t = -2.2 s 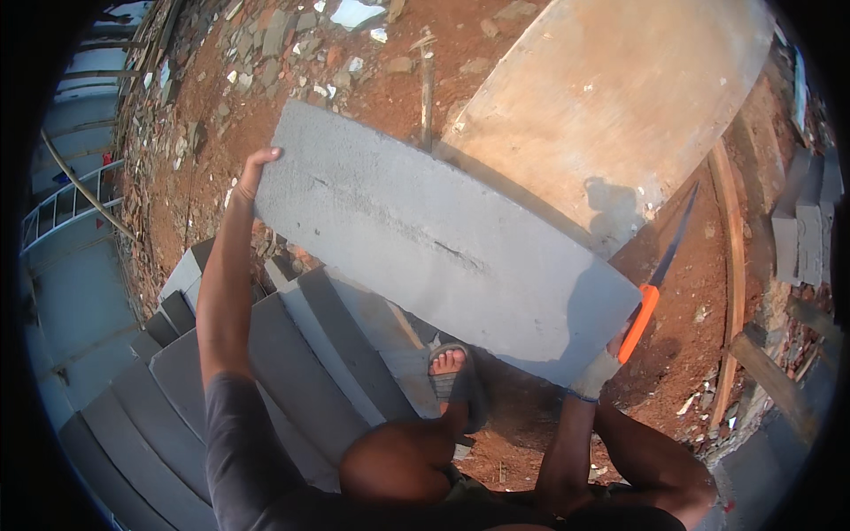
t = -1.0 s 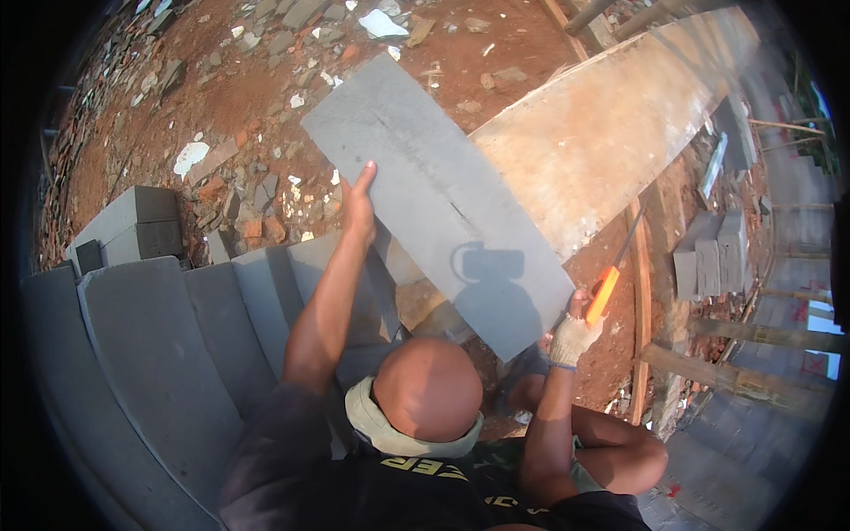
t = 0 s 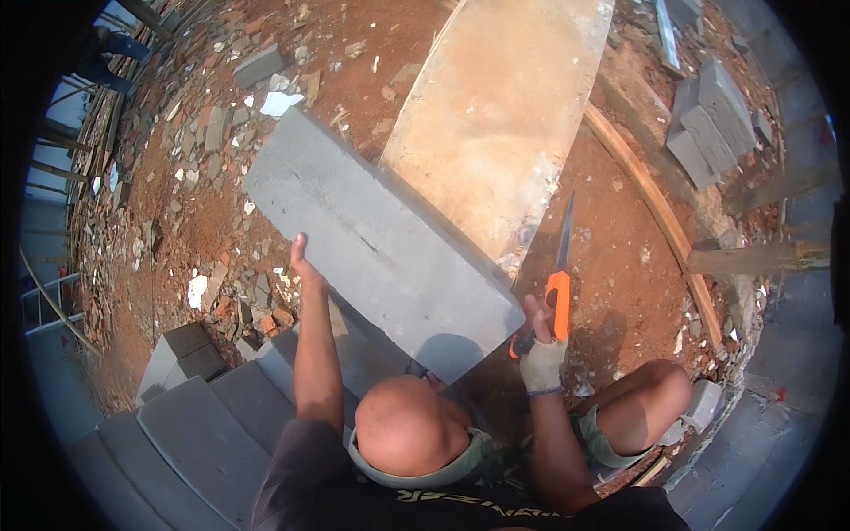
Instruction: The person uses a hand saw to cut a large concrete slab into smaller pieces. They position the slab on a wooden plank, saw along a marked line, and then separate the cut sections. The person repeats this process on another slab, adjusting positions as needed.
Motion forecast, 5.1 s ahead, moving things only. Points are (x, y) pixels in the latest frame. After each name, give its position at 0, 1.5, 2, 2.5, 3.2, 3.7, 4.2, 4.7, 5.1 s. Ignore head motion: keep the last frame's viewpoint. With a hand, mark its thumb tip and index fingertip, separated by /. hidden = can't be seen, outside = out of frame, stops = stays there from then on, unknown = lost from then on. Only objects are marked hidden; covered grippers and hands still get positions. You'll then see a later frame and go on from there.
large gray concrete slab: (376, 250) (405, 236) (408, 222) (409, 221) (405, 223) (420, 211) (426, 225) (421, 232) (414, 227)
left hand: (300, 232)/(313, 221) (327, 202)/(337, 197) (339, 205)/(341, 194) (337, 204)/(334, 202) (347, 218)/(342, 234) (353, 211)/(347, 226) (356, 218)/(351, 226) (355, 219)/(355, 229) (341, 227)/(342, 240)
right hand: (536, 311)/(539, 296) (533, 316)/(527, 288) (535, 326)/(529, 293) (540, 324)/(535, 292) (541, 317)/(535, 292) (457, 167)/(460, 183) (493, 212)/(476, 220) (478, 205)/(457, 212) (453, 175)/(438, 187)

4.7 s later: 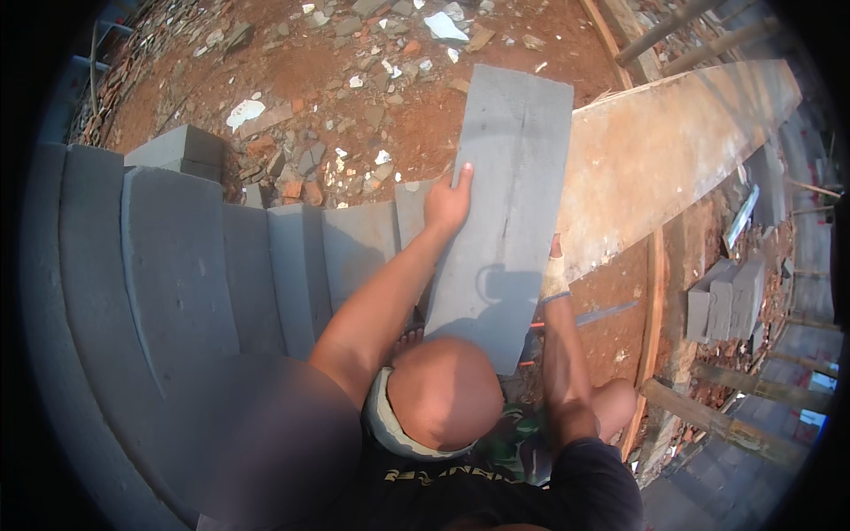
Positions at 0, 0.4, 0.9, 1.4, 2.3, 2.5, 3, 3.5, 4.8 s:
large gray concrete slab: (502, 215) (499, 207) (486, 205) (487, 209) (490, 203) stops
hand saw with orange handle: (584, 316) (584, 316) (584, 316) (584, 316) (584, 316) (584, 316) (584, 316) (568, 324) (535, 393)
left hand: (469, 165)/(449, 171) (454, 161)/(431, 170) (447, 161)/(426, 171) (441, 162)/(419, 176) (446, 162)/(422, 177) (447, 163)/(423, 175) (450, 166)/(425, 175) (445, 167)/(424, 175) (472, 177)/(434, 150)
right hand: (558, 230)/(529, 222) (555, 195)/(530, 193) (579, 291)/(581, 288) (520, 367)/(525, 364) (520, 252)/(515, 220) (519, 221)/(516, 190) (621, 204)/(633, 198) (516, 338)/(519, 338) (524, 461)/(533, 458)

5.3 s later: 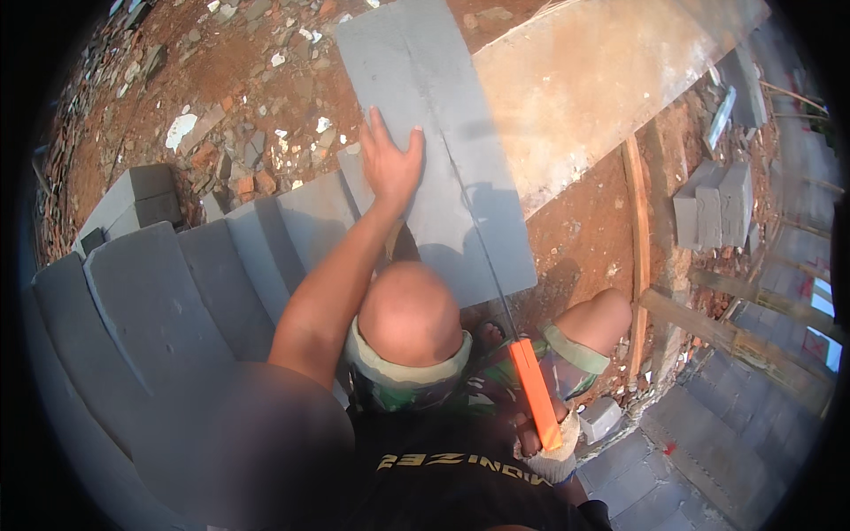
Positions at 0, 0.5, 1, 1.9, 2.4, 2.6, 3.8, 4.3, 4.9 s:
large gray concrete slab: (442, 143) (440, 138) (443, 138) (453, 154) (449, 154) (457, 156) (457, 173) stops
hand saw with orange handle: (517, 336) (451, 162) (460, 185) (470, 207) (482, 244) (473, 208) (496, 275) (494, 267) (474, 214)
right hand: (522, 414)/(525, 401) (468, 237)/(475, 223) (476, 267)/(482, 258) (484, 285)/(484, 268) (490, 313)/(488, 295) (484, 296)/(483, 282) (492, 335)/(494, 327) (492, 337)/(494, 325) (485, 297)/(488, 289)

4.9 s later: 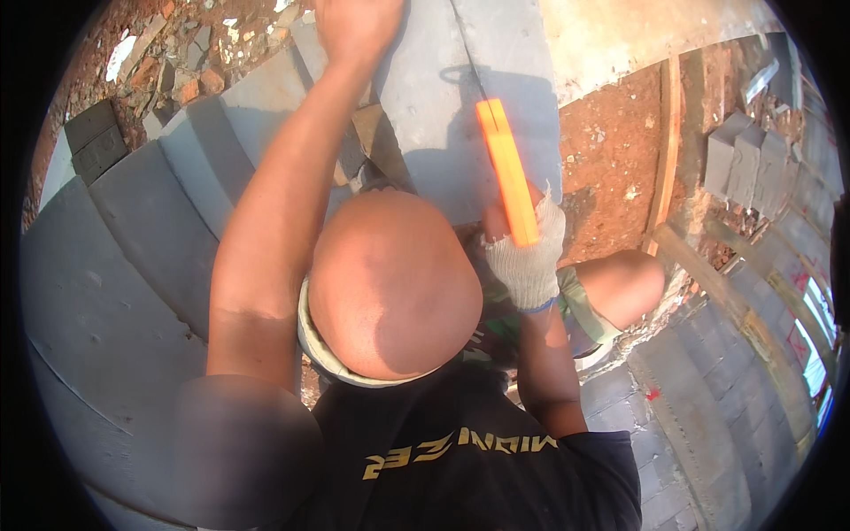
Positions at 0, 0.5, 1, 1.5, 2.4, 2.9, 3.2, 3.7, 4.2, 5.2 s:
large gray concrete slab: (465, 46) (461, 49) (465, 52) (467, 56) (470, 66) (471, 67) (470, 71) (469, 69) (465, 68) (452, 66)
hand saw with orange handle: (486, 98) (502, 168) (511, 202) (497, 160) (489, 126) (486, 96) (492, 136) (483, 88) (490, 134) (491, 237)
right hand: (494, 214)/(498, 204) (499, 259)/(504, 249) (498, 277)/(504, 260) (494, 258)/(498, 248) (498, 240)/(504, 225) (496, 221)/(500, 207) (491, 254)/(499, 237) (490, 219)/(498, 204) (495, 235)/(499, 219) (479, 317)/(478, 300)

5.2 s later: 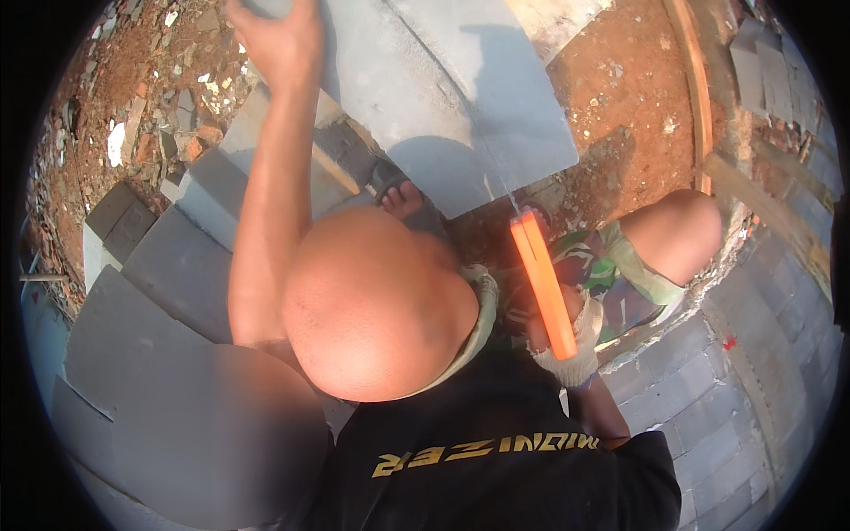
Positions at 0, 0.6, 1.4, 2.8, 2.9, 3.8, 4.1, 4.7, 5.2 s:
large gray concrete slab: (422, 42) (432, 48) (433, 51) (428, 62) (443, 60) (431, 63) (429, 62) (435, 56) (435, 55)
hand saw with orange handle: (518, 211) (466, 85) (482, 123) (491, 152) (530, 232) (534, 245) (522, 220) (509, 186) (478, 112)
right hand: (519, 300)/(515, 282) (512, 213)/(508, 200) (515, 241)/(514, 227) (512, 251)/(511, 235) (528, 306)/(525, 286) (523, 315)/(527, 298) (531, 299)/(528, 280) (521, 289)/(518, 275) (507, 245)/(512, 235)

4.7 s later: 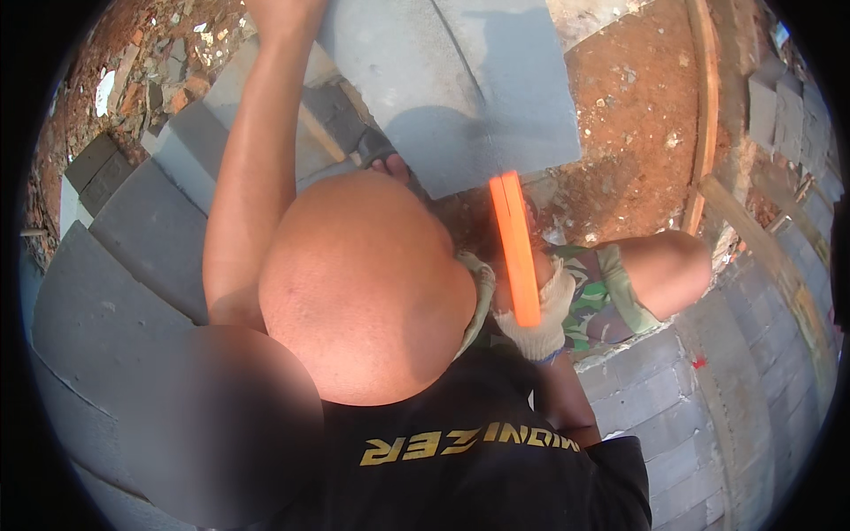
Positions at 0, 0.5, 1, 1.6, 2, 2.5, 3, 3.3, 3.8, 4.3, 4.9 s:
large gray concrete slab: (441, 27) (441, 25) (439, 28) (438, 50) (438, 54) (450, 57) (444, 37) (429, 15) outside outside outside
hand saw with orange handle: (502, 171) (480, 89) (498, 136) (518, 207) (520, 219) (498, 153) (488, 110) (577, 343) (771, 202) (597, 49) (600, 51)
left hand: outside outside outside (340, 115)/(227, 96) (369, 210)/(258, 187) (381, 223)/(275, 193) outside outside outside outside outside
right hand: (503, 281)/(502, 266) (494, 233)/(500, 224) (503, 248)/(508, 242) (509, 299)/(512, 281) (510, 309)/(515, 293) (508, 270)/(510, 260) (499, 243)/(510, 229) (572, 425)/(583, 422) (732, 286)/(744, 276) (600, 88)/(601, 76) (643, 73)/(670, 68)

